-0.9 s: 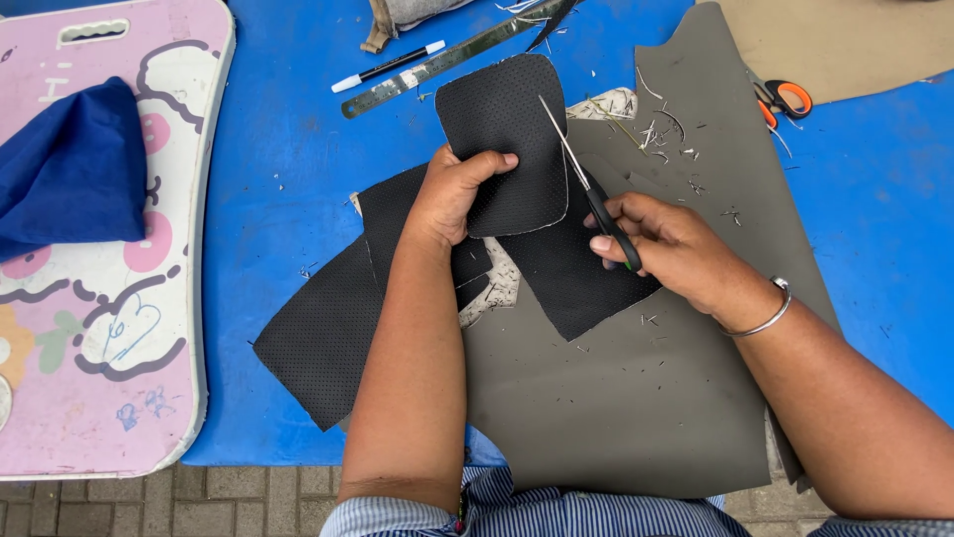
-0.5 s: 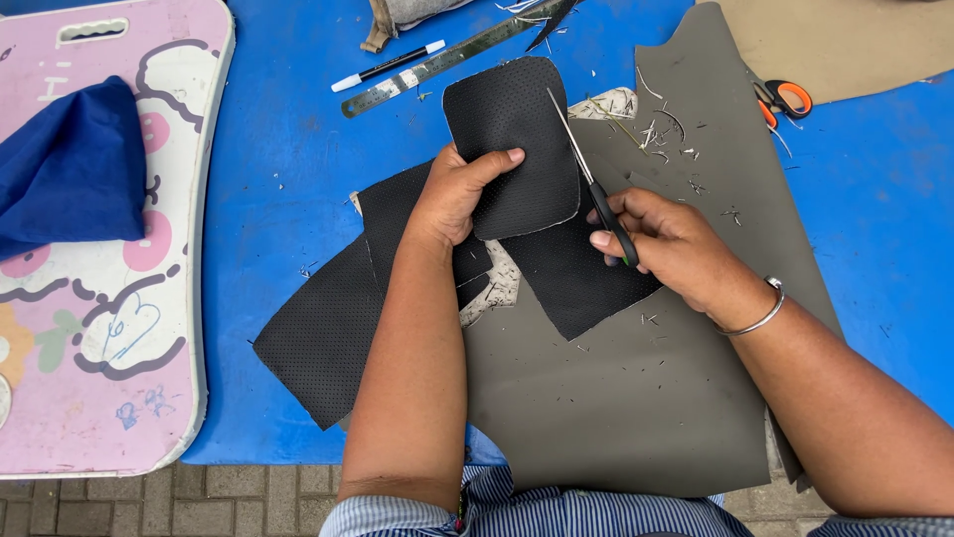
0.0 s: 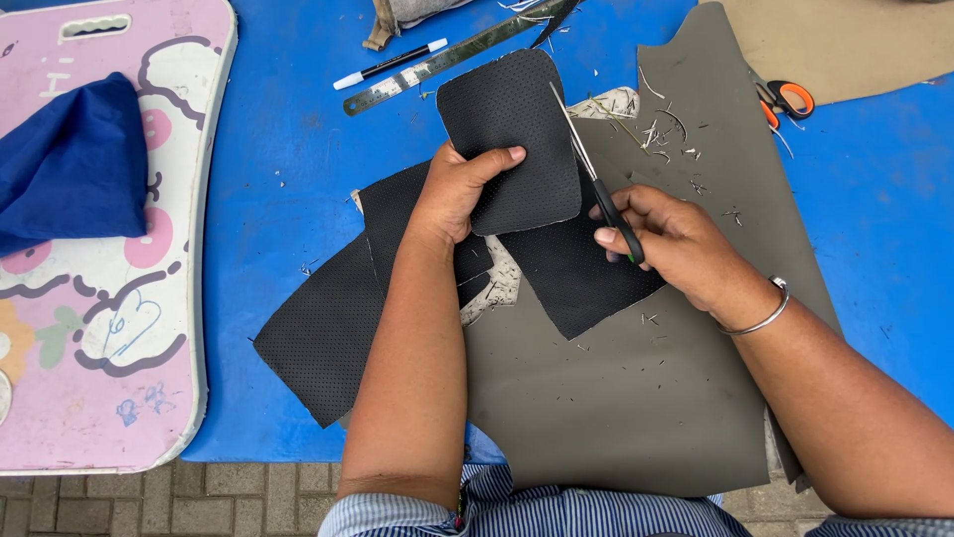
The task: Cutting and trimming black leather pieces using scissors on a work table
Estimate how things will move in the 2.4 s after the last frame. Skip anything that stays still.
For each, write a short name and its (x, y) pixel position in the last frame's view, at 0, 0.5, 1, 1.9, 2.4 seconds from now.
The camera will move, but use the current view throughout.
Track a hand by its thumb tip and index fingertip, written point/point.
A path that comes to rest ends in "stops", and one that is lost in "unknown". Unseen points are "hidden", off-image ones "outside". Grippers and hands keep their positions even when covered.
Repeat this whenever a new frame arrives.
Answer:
rounded black perforated leather piece: (511, 140) (515, 144) (526, 157) (513, 141) (518, 144)
left hand: (523, 154)/(512, 128) (529, 158)/(516, 132) (538, 171)/(527, 144) (522, 154)/(512, 132) (531, 157)/(520, 136)

